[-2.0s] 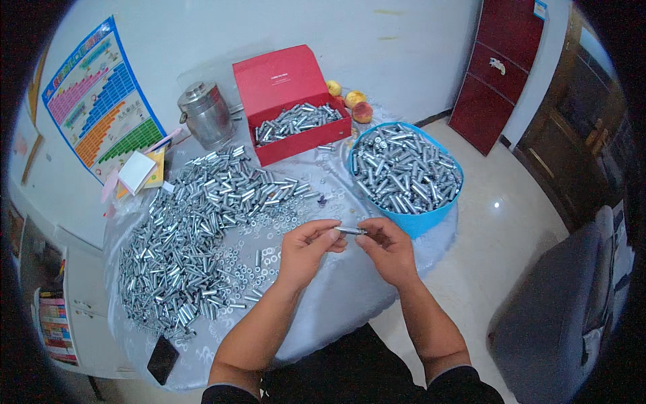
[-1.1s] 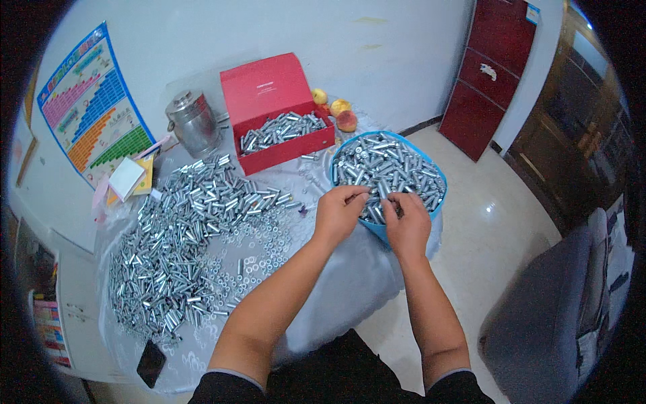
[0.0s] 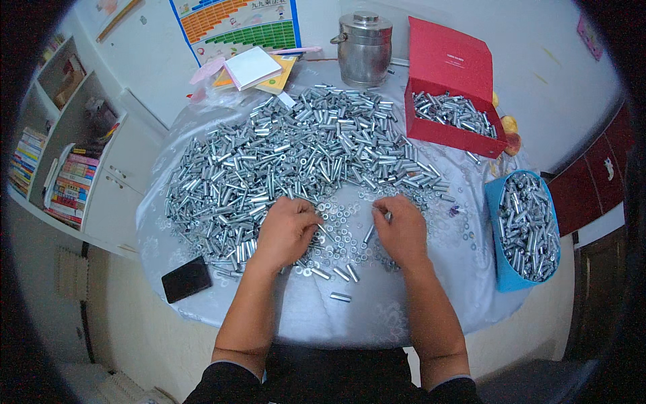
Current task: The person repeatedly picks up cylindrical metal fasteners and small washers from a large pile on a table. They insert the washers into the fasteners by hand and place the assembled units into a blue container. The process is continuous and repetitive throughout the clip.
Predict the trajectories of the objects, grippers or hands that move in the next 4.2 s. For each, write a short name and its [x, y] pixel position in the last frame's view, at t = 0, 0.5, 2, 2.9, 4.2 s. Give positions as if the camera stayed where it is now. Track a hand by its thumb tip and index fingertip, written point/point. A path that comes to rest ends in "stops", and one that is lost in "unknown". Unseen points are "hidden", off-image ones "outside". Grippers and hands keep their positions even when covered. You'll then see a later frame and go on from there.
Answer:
silver threaded bolt: [324, 230] [319, 221] [350, 215] stops
silver metal sleeve: [369, 234] [369, 230] [389, 203] [369, 209] [353, 214]
left hand: [312, 230]/[321, 222] [319, 223]/[317, 216] [340, 222]/[342, 217] [342, 224]/[344, 219] [340, 221]/[347, 206]
right hand: [376, 214]/[377, 208] [375, 236]/[372, 227] [398, 200]/[386, 192] [378, 208]/[376, 201] [367, 216]/[362, 210]

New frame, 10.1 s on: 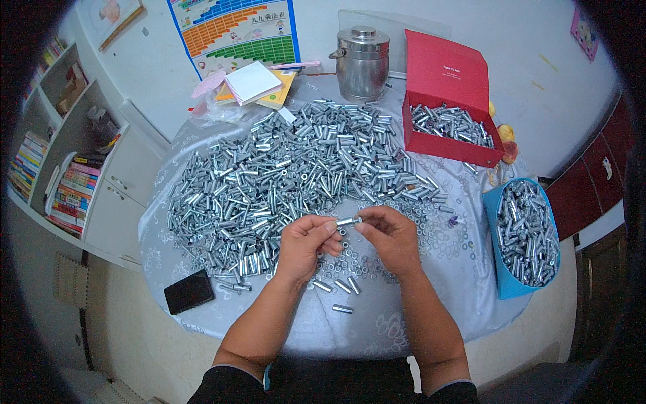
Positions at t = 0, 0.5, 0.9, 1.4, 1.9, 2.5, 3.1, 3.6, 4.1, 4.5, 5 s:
small hex nut: [357, 219] [363, 223] [361, 222] [363, 224] [360, 225] [358, 222] [378, 227] [377, 211] [356, 218] [358, 220] [367, 228]
right hand: [359, 227]/[361, 217] [375, 209]/[368, 224] [366, 219]/[361, 225] [364, 225]/[362, 232] [365, 218]/[365, 233] [360, 224]/[360, 234] [382, 222]/[377, 212] [377, 214]/[370, 204] [361, 225]/[360, 217] [361, 227]/[362, 218] [368, 219]/[367, 234]

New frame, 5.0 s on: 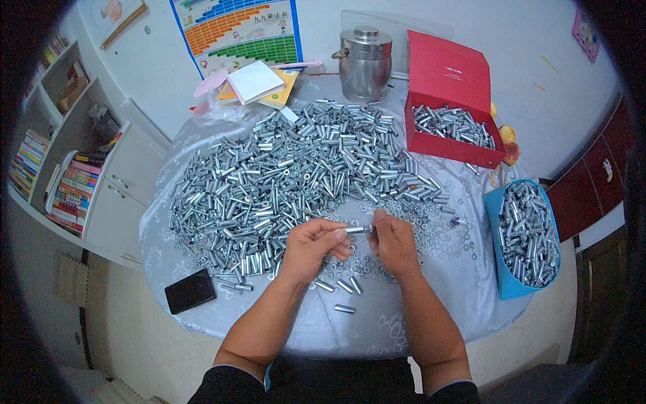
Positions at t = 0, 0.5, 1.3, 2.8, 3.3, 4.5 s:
silver threaded bolt: [355, 229] [352, 225] [352, 226] [420, 256] [468, 269] [503, 260]
silver metal sleeve: [354, 229] [351, 225] [352, 226] [420, 256] [468, 269] [503, 260]
left hand: [339, 232]/[345, 227] [337, 229]/[341, 225] [338, 229]/[342, 225] [408, 256]/[413, 249] [461, 269]/[464, 263] [493, 255]/[496, 249]
right hand: [371, 219]/[369, 234] [369, 222]/[366, 230] [369, 221]/[367, 233] [436, 252]/[431, 266] [482, 272]/[475, 276] [509, 274]/[513, 271]

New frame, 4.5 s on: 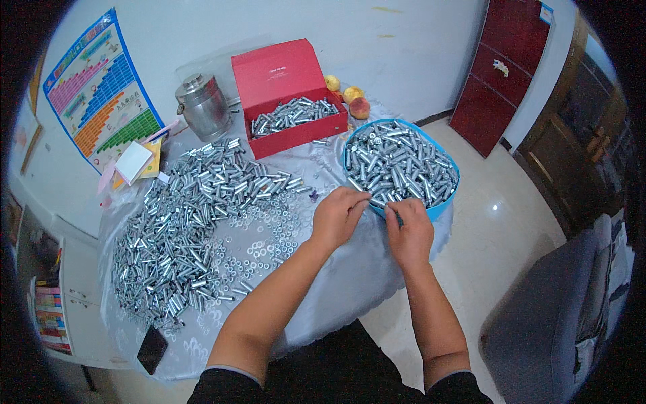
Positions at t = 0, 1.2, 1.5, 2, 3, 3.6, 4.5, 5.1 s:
left hand: [363, 204]/[365, 197] [361, 184]/[351, 178] [366, 188]/[349, 183] [361, 188]/[343, 164] [290, 221]/[283, 202] [201, 242]/[199, 234] [219, 223]/[219, 222] [214, 244]/[213, 242]
right hand: [389, 211]/[392, 207] [388, 206]/[398, 200] [388, 204]/[398, 199] [388, 205]/[398, 202] [367, 206]/[376, 205] [246, 217]/[248, 207] [246, 226]/[248, 219] [242, 231]/[240, 226]

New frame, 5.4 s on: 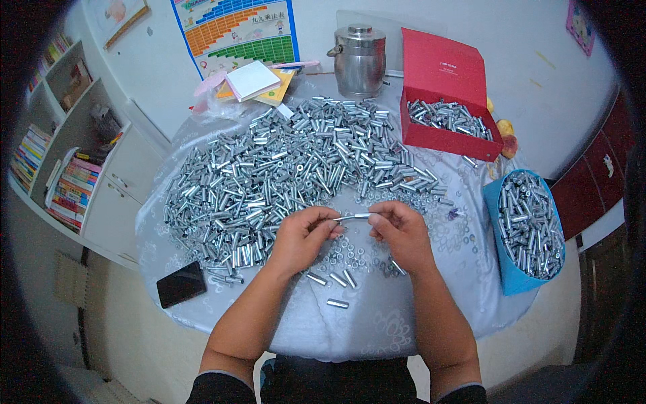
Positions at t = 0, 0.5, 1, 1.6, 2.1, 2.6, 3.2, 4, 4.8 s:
silver threaded bolt: [343, 218] [340, 225] [335, 225] [326, 212] [326, 208] [323, 208] [324, 208] [325, 208] [334, 213]
silver metal sleeve: [361, 215] [344, 225] [335, 225] [325, 212] [324, 208] [321, 209] [323, 208] [324, 208] [332, 213]
left hand: [330, 223]/[336, 218] [335, 234]/[339, 215] [327, 231]/[332, 221] [317, 219]/[320, 209] [316, 213]/[319, 204] [315, 214]/[318, 205] [314, 214]/[318, 205] [316, 214]/[320, 206] [321, 218]/[326, 210]
right hand: [373, 217]/[371, 213] [359, 226]/[355, 224] [359, 219]/[359, 223] [352, 221]/[358, 215] [349, 218]/[357, 212] [350, 223]/[356, 217] [352, 222]/[358, 218] [363, 227]/[363, 221] [363, 223]/[366, 223]

